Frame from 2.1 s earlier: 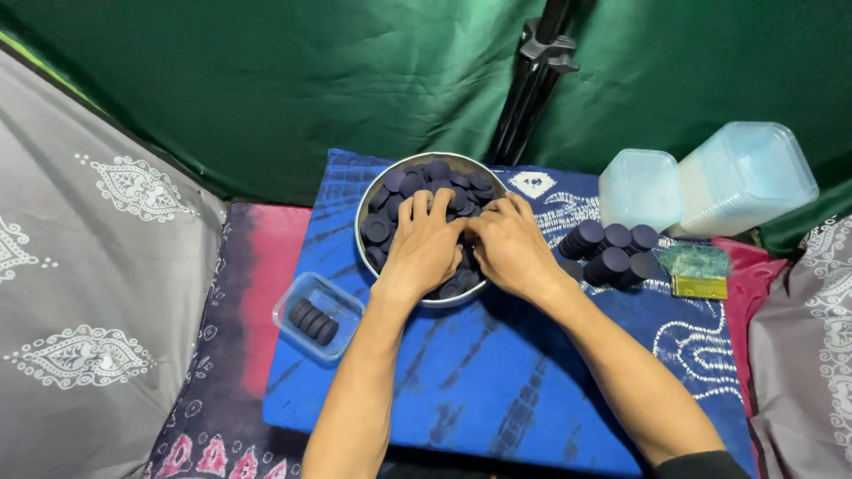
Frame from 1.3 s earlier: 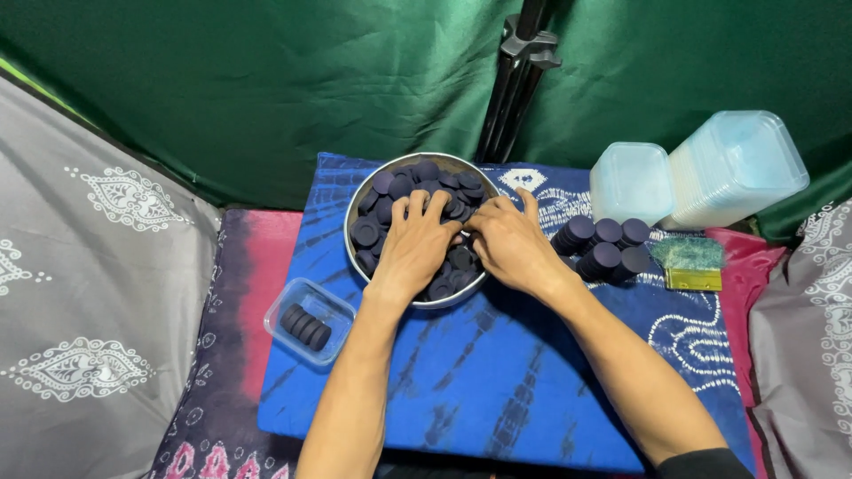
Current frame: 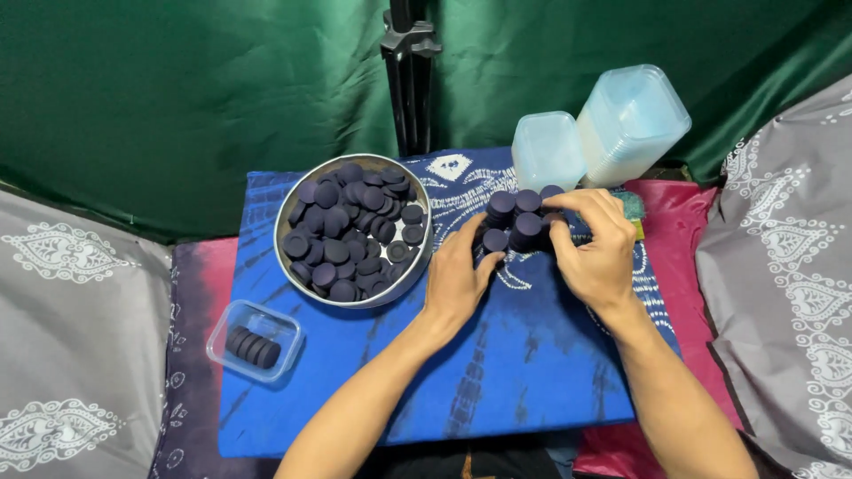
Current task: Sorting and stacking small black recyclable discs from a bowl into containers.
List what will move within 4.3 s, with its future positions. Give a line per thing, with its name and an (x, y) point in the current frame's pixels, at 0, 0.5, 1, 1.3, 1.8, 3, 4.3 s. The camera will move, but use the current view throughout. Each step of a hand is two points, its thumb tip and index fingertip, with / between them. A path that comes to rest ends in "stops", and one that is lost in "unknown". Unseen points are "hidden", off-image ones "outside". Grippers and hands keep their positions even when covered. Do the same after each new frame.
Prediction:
left hand: (502, 255)/(483, 212) (510, 257)/(487, 212) (507, 258)/(487, 215) (507, 257)/(488, 216) (474, 255)/(468, 224) (389, 244)/(374, 239) (470, 258)/(472, 227)
right hand: (556, 214)/(545, 204) (563, 216)/(554, 206) (557, 219)/(549, 210) (555, 221)/(547, 212) (520, 227)/(512, 219) (402, 234)/(397, 230) (478, 255)/(479, 232)

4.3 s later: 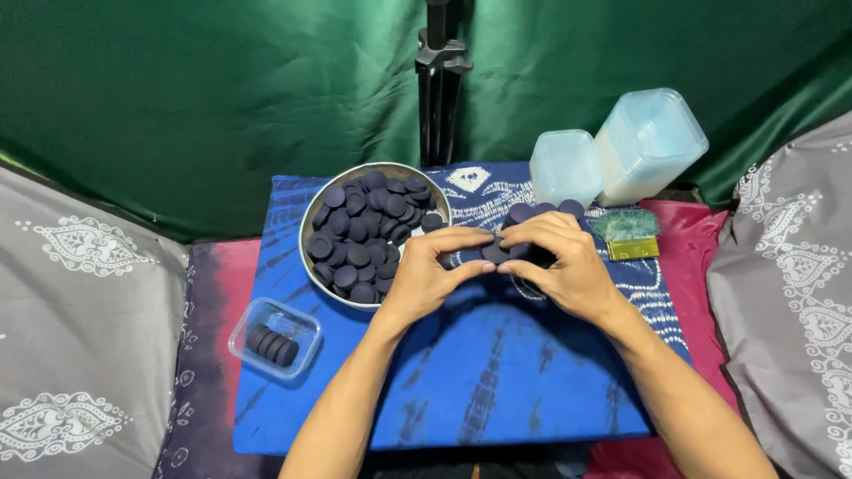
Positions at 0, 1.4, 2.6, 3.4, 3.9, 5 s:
dark round disc: (495, 251) (519, 248) hidden (507, 251) (507, 251) hidden
dark round disc: hidden hidden hidden hidden (366, 227) (509, 242)
left hand: (491, 266)/(494, 236) (526, 262)/(508, 226) (457, 256)/(456, 223) (362, 243)/(347, 221) (368, 233)/(360, 211) (516, 254)/(499, 223)
right hand: (498, 264)/(500, 241) (557, 239)/(553, 229) (501, 243)/(495, 233) (376, 235)/(362, 219) (373, 227)/(366, 215) (546, 242)/(519, 232)

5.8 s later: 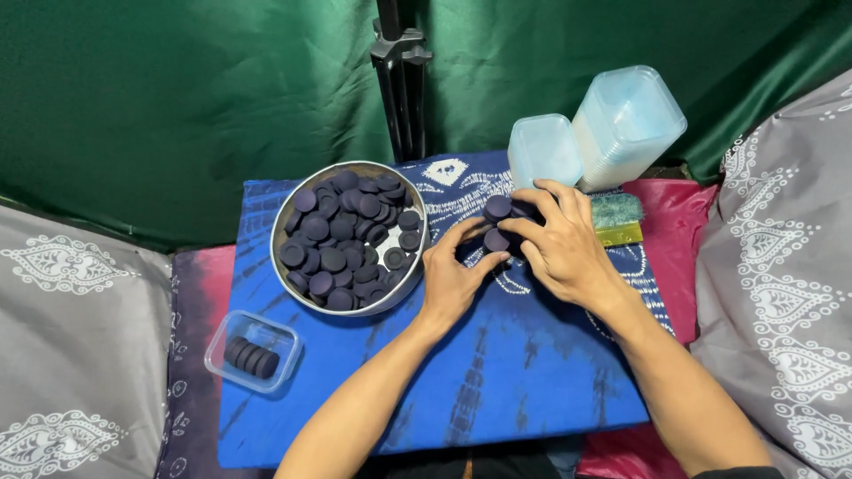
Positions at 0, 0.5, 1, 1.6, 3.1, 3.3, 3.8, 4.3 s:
dark round disc: hidden hidden hidden hidden (320, 221) (339, 212) (469, 226) (501, 235)
left hand: (510, 254)/(486, 218) (509, 257)/(489, 226) (503, 255)/(489, 234) (502, 256)/(490, 236) (332, 233)/(315, 206) (351, 222)/(329, 193) (478, 242)/(461, 207) (508, 253)/(485, 204)
right hand: (530, 241)/(507, 228) (540, 228)/(521, 220) (541, 221)/(530, 215) (536, 223)/(531, 215) (356, 244)/(331, 224) (374, 236)/(349, 220) (510, 237)/(491, 214) (556, 229)/(545, 208)

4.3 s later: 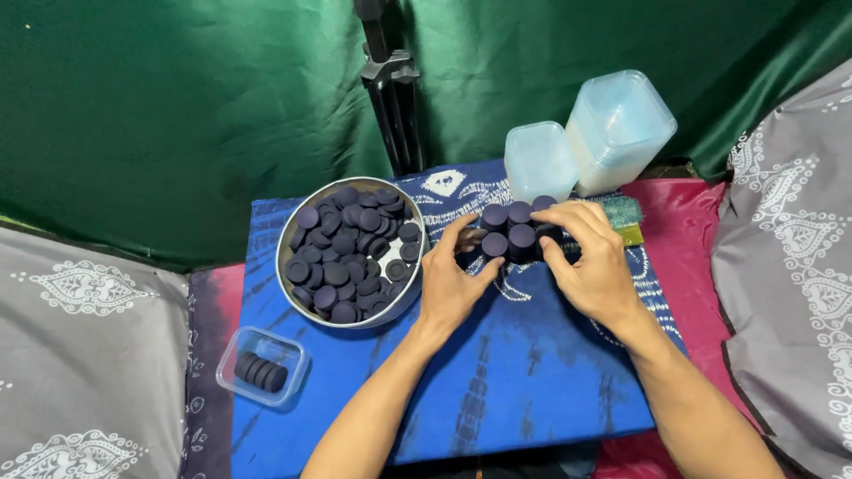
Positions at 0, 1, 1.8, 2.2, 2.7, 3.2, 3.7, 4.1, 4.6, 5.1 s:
dark round disc: hidden hidden hidden hidden hidden (352, 241) (440, 241) (492, 238) stops
left hand: (502, 261)/(476, 214) (501, 262)/(492, 242) (499, 260)/(493, 246) (469, 260)/(459, 234) (355, 259)/(341, 237) (353, 247)/(339, 232) (445, 250)/(444, 220) (495, 255)/(489, 217) (497, 258)/(486, 222) (500, 259)/(487, 230)
right hand: (546, 235)/(534, 215) (542, 239)/(538, 220) (540, 240)/(537, 221) (512, 242)/(504, 228) (377, 250)/(368, 236) (375, 263)/(366, 248) (470, 232)/(460, 215) (530, 225)/(522, 212) (536, 227)/(530, 213) (535, 228)/(530, 215)

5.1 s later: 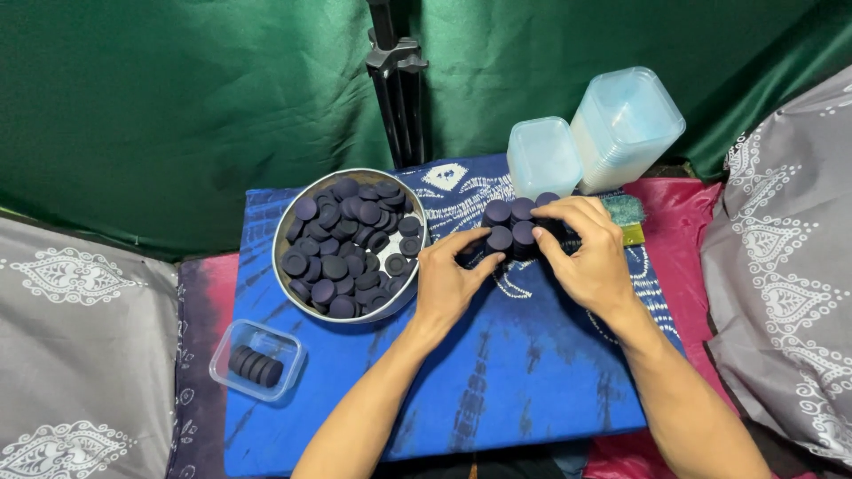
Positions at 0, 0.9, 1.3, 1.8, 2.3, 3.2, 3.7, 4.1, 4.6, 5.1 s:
dark round disc: hidden hidden hidden (373, 236) (445, 250) (461, 231) (462, 232) (462, 233) stops
left hand: (502, 257)/(490, 228) (376, 249)/(369, 228) (379, 249)/(374, 233) (388, 241)/(388, 222) (446, 272)/(440, 250) (470, 246)/(449, 205) (471, 249)/(448, 206) (468, 246)/(451, 208) (444, 245)/(441, 213) (377, 233)/(363, 201)
right hand: (539, 227)/(534, 213) (424, 246)/(414, 235) (405, 261)/(397, 250) (420, 245)/(408, 227) (467, 255)/(457, 238) (520, 226)/(512, 215) (515, 227)/(507, 219) (512, 226)/(506, 218) (465, 228)/(456, 217) (406, 232)/(383, 219)

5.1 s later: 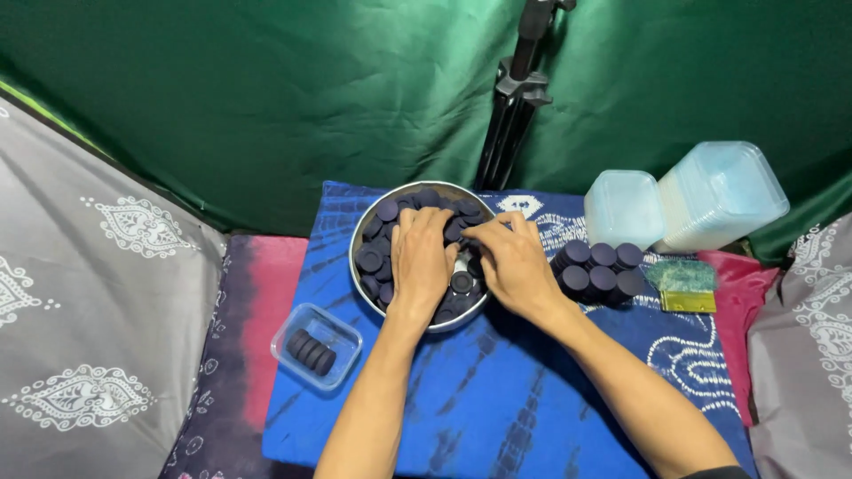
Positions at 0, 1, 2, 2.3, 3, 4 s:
dark round disc: (453, 232) (520, 232) (544, 260) (543, 265) (542, 264) hidden
left hand: (456, 247)/(449, 214) (532, 253)/(511, 200) (544, 275)/(533, 230) (542, 279)/(535, 234) (540, 278)/(541, 242) (558, 304)/(552, 268)
right hand: (485, 252)/(466, 235) (573, 253)/(536, 228) (597, 257)/(577, 241) (596, 260)/(581, 242) (590, 264)/(584, 245) (605, 286)/(585, 279)

